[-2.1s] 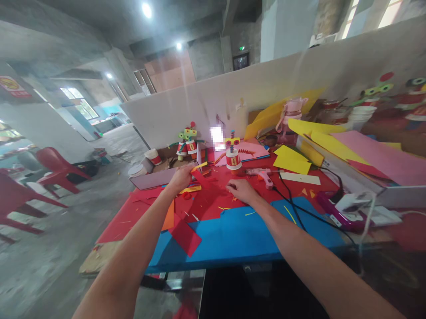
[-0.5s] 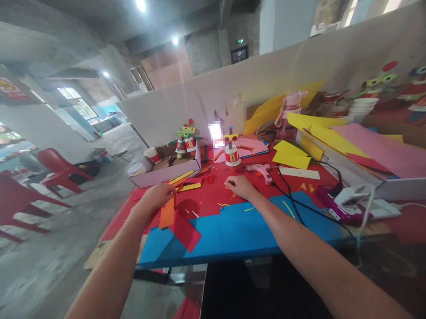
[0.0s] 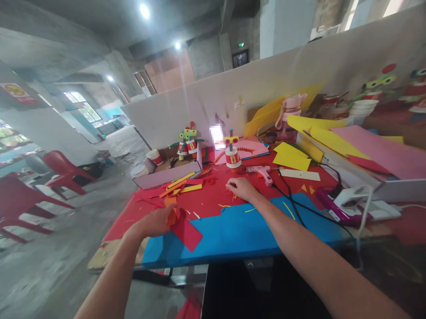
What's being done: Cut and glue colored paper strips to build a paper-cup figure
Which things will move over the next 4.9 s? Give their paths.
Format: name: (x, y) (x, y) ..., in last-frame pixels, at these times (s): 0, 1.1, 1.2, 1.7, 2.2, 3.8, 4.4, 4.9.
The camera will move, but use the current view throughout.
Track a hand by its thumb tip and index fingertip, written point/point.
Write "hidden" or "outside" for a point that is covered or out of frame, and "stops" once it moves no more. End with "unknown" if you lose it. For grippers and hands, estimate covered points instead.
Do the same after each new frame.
orange paper sheet: hidden (171, 196) (183, 197) stops
wide red paper sheet: (186, 231) (186, 231) (183, 218) (173, 196) (175, 170) (187, 181) (167, 182) (160, 182)
right hand: (227, 185)/(227, 189) (228, 186)/(228, 190) (228, 186)/(228, 190) (228, 184)/(229, 189) (228, 184)/(229, 188) (227, 179)/(226, 177) stops

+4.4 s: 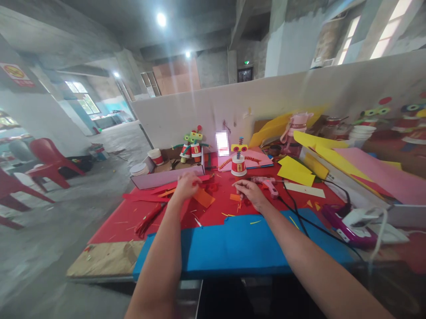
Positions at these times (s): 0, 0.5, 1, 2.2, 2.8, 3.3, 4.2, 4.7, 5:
narrow red paper strip: hidden (203, 178) (192, 171) (226, 185) (222, 180) (228, 180) (263, 177) stops
left hand: (195, 184)/(200, 184) (198, 186)/(202, 185) (190, 166)/(189, 165) (219, 192)/(214, 199) (203, 176)/(200, 182) (206, 178)/(201, 184) (227, 199)/(232, 201) (233, 208)/(234, 204) (219, 193)/(219, 196)
right hand: (235, 186)/(234, 187) (235, 186)/(234, 187) (235, 187)/(233, 188) (240, 179)/(242, 184) (243, 175)/(246, 182) (256, 169)/(253, 177) (265, 165)/(255, 172) stops

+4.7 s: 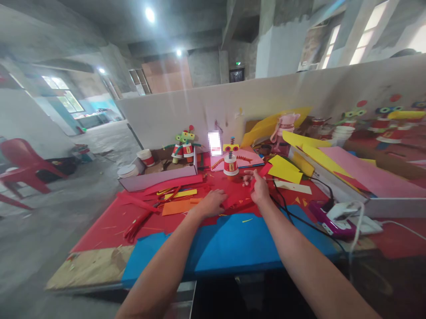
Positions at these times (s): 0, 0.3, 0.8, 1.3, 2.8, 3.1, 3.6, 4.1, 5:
wide red paper sheet: (173, 183) (173, 183) (173, 183) (177, 184) (205, 201) (205, 203) (208, 204) (211, 186) (230, 174)
narrow red paper strip: (256, 175) (256, 174) (249, 179) hidden hidden hidden hidden hidden hidden
left hand: (225, 209)/(226, 204) (211, 194)/(211, 197) (229, 199)/(225, 200) (178, 190)/(178, 195) (193, 176)/(195, 176) (197, 182)/(199, 183) (208, 191)/(209, 182) (188, 175)/(190, 174) (247, 206)/(250, 208)
right hand: (257, 166)/(246, 174) (255, 167)/(245, 174) (244, 171)/(236, 178) (237, 175)/(230, 180) (218, 200)/(219, 196) (219, 205)/(219, 201) (219, 209)/(216, 199) (237, 185)/(232, 186) (246, 176)/(243, 179)

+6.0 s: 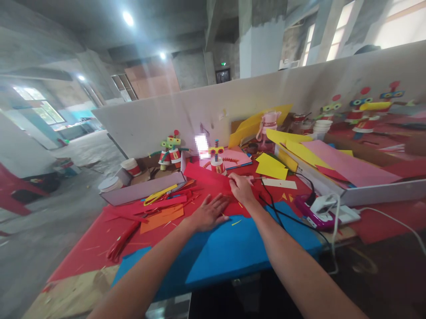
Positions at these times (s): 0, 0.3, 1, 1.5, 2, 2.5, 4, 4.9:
wide red paper sheet: (213, 181) (212, 181) (214, 176) (215, 192) (217, 194) (226, 202) (235, 192) hidden
thin pencil: hidden hidden hidden hidden hidden hidden (188, 185) (195, 199)
left hand: (228, 218)/(231, 200) (232, 236)/(237, 210) (232, 212)/(229, 197) (196, 204)/(199, 204) (207, 195)/(207, 198) (214, 207)/(218, 207) (185, 191)/(188, 191) (194, 205)/(201, 206)
right hand: (231, 180)/(228, 183) (231, 180)/(227, 182) (233, 178)/(230, 181) (228, 187)/(225, 189) (230, 187)/(229, 189) (248, 187)/(249, 185) (222, 198)/(221, 200) unknown

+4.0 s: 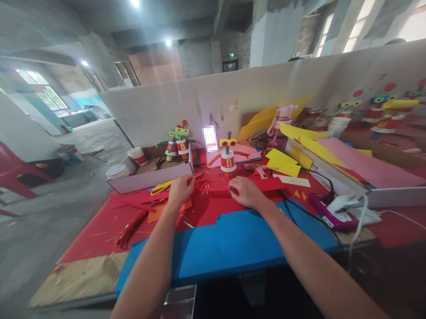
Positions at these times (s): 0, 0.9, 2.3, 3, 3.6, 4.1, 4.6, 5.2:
wide red paper sheet: (245, 186) hidden (243, 193) (243, 193) (243, 193) (243, 193) (254, 187) (255, 191)
thin pencil: (196, 177) (203, 192) (208, 193) (203, 193) (203, 192) (204, 192) (215, 208) (204, 185)
left hand: (193, 182)/(196, 182) (202, 197)/(208, 199) (205, 199)/(212, 198) (203, 200)/(203, 199) (203, 200)/(205, 200) (205, 200)/(207, 200) (218, 199)/(219, 202) (209, 187)/(213, 187)

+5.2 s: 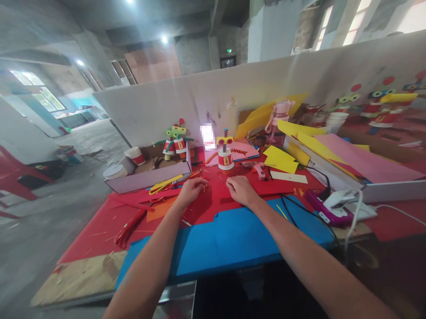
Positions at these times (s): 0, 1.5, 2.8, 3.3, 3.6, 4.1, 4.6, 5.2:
thin pencil: (202, 183) (194, 175) hidden hidden hidden hidden hidden hidden
left hand: (207, 186)/(211, 185) (189, 178)/(187, 179) (206, 195)/(209, 190) (209, 196)/(212, 190) (206, 200)/(210, 194) (202, 194)/(207, 188) (201, 190)/(204, 189) (202, 192)/(207, 193)
right hand: (229, 185)/(228, 188) (216, 202)/(215, 200) (219, 199)/(216, 195) (219, 198)/(216, 196) (219, 198)/(216, 196) (217, 201)/(212, 193) (213, 201)/(210, 195) (212, 201)/(209, 195)

